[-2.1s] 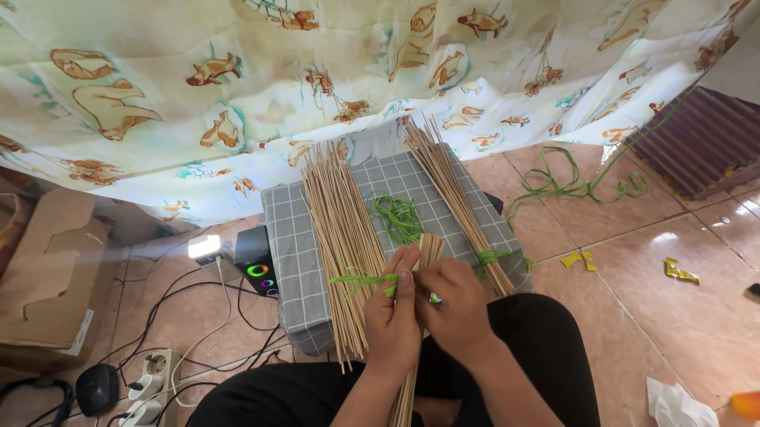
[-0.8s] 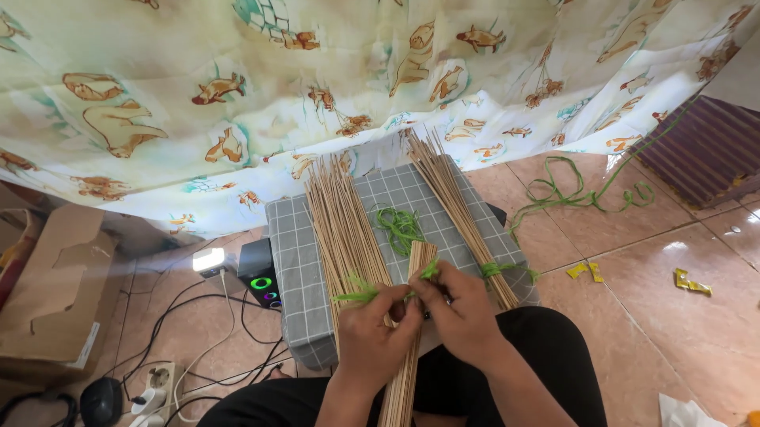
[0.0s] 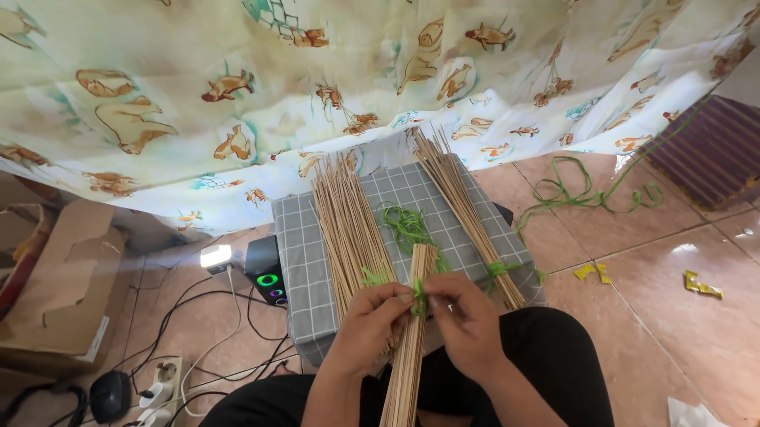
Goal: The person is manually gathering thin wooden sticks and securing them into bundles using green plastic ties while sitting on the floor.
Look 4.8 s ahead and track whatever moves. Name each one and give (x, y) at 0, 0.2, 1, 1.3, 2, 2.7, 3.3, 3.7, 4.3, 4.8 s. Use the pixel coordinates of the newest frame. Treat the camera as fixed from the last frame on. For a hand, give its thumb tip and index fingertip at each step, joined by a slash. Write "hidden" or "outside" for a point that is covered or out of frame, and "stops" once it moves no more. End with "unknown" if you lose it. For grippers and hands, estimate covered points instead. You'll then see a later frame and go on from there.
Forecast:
bundle of wooden sticks with green tie: (408, 356) (405, 362) (395, 347) (459, 325) (507, 214) (482, 210) stops
left hand: (407, 302)/(419, 305) (404, 302)/(416, 300) (381, 321)/(377, 304) (305, 304)/(299, 285) (284, 316)/(273, 328) (279, 303)/(279, 311) stops
right hand: (432, 310)/(429, 291) (422, 318)/(417, 295) (529, 308)/(528, 293) (586, 279)/(591, 258) (536, 264)/(541, 241) (502, 254)/(506, 236) stops

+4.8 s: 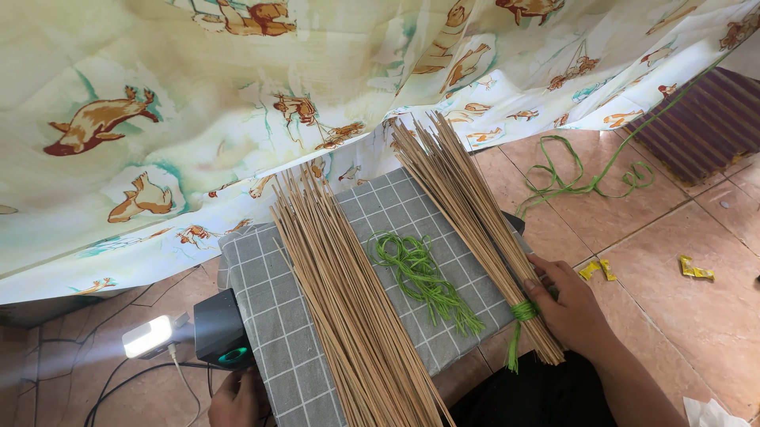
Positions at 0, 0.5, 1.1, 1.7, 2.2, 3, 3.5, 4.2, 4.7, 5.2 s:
left hand: (253, 370)/(252, 379) (257, 368)/(250, 377) (259, 368)/(252, 379) (256, 384)/(244, 392) (260, 375)/(250, 384) (257, 376)/(250, 384) (257, 374)/(250, 386) (256, 374)/(249, 385) (255, 375)/(250, 387) (239, 413)/(226, 418)
right hand: (530, 285)/(528, 258) (531, 285)/(529, 258) (532, 287)/(530, 260) (518, 292)/(524, 255) (529, 289)/(533, 256) (528, 291)/(531, 262) (526, 292)/(530, 262) (525, 292)/(528, 263) (525, 293)/(528, 263) (550, 305)/(561, 273)

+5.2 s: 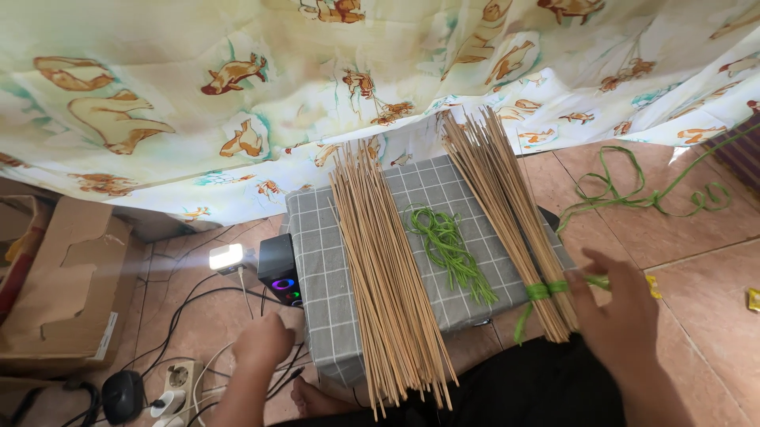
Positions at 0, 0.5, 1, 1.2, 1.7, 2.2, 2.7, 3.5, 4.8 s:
bunch of thin wooden sticks: hidden hidden hidden hidden (403, 274) (412, 283) (458, 298) (128, 206) (248, 233)
left hand: (286, 332)/(275, 336) (390, 322)/(388, 293) (378, 326)/(382, 304) (385, 330)/(388, 297) (394, 328)/(393, 306) (399, 325)/(393, 303) (402, 325)/(396, 304) (313, 274)/(326, 278) (334, 292)/(351, 286)
right hand: (568, 283)/(583, 256) (405, 328)/(422, 285) (409, 347)/(419, 296) (412, 347)/(423, 297) (409, 347)/(428, 285) (431, 353)/(430, 296) outside/(485, 354) (447, 359)/(439, 333) (431, 339)/(430, 316)

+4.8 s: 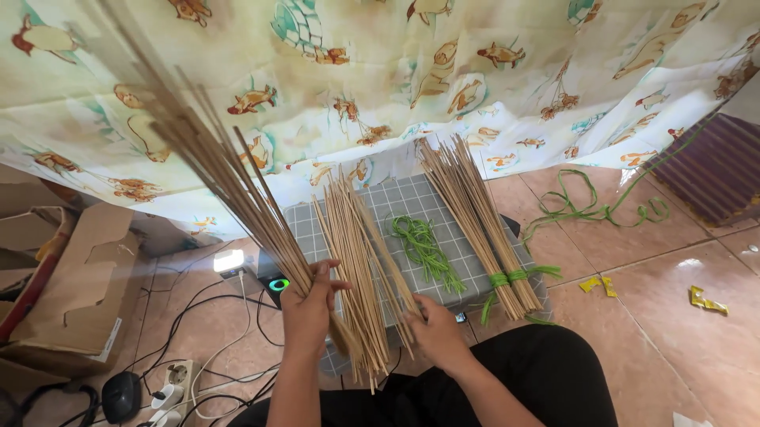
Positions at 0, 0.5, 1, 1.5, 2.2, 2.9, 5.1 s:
bunch of thin wooden sticks: (252, 213) (283, 225) (271, 241) (247, 210) (250, 177) (264, 205) (392, 201)
left hand: (323, 265)/(337, 262) (343, 282)/(357, 276) (330, 282)/(354, 276) (349, 269)/(360, 265) (326, 257)/(331, 253) (351, 256)/(360, 277) (313, 305)/(310, 314)
right hand: (409, 316)/(409, 299) (442, 337)/(438, 316) (384, 334)/(375, 317) (407, 308)/(381, 296) (407, 327)/(403, 311) (385, 355)/(371, 310) unknown

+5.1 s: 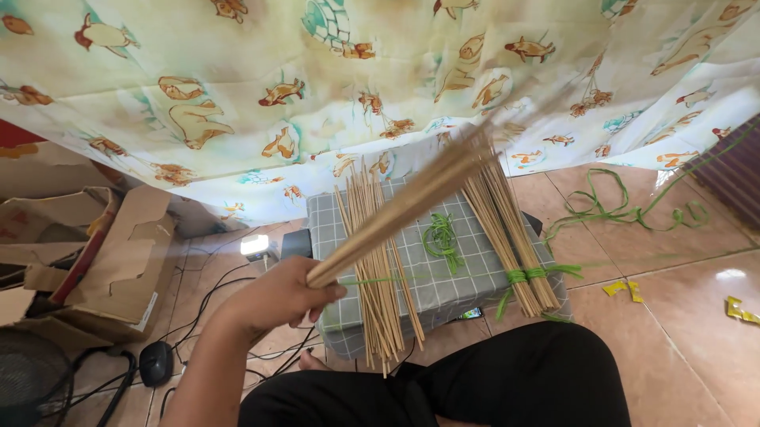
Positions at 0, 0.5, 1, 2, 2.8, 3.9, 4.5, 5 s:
bunch of thin wooden sticks: (416, 199) (354, 146) (286, 129) (319, 173) (354, 226) (394, 365) (241, 346) (228, 363)
green plastic tie: (451, 273) (419, 279) (450, 328) (514, 294) (428, 354) (426, 313) (430, 293) (464, 302)
left hand: (335, 295)/(331, 304) (311, 251)/(304, 258) (323, 245)/(322, 241) (390, 235)/(400, 226) (428, 307)/(392, 266) (458, 369)/(447, 374) (398, 318)/(394, 319) (407, 335)/(398, 326)

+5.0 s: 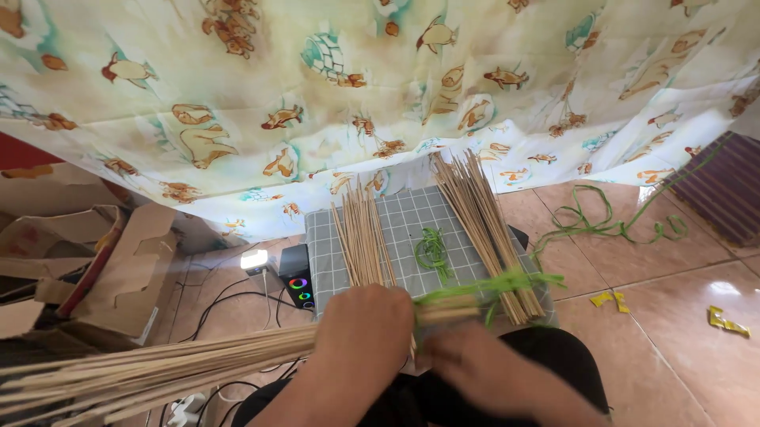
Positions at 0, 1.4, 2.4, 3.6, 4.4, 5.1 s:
bunch of thin wooden sticks: (226, 359) (275, 386) (273, 359) (409, 352) (415, 339) (414, 351)
green plastic tie: (445, 297) (469, 364) (450, 356) (408, 338) (421, 301) (419, 299)
left hand: (393, 329)/(385, 321) (438, 360)/(425, 350) (421, 357)/(417, 345) (425, 329)/(417, 388) (405, 281)/(419, 283) (396, 287)/(407, 293)
right hand: (434, 367)/(425, 371) (453, 336)/(443, 341) (447, 356)/(426, 334) (427, 333)/(423, 348) (435, 304)/(438, 312) (448, 293)/(436, 292)

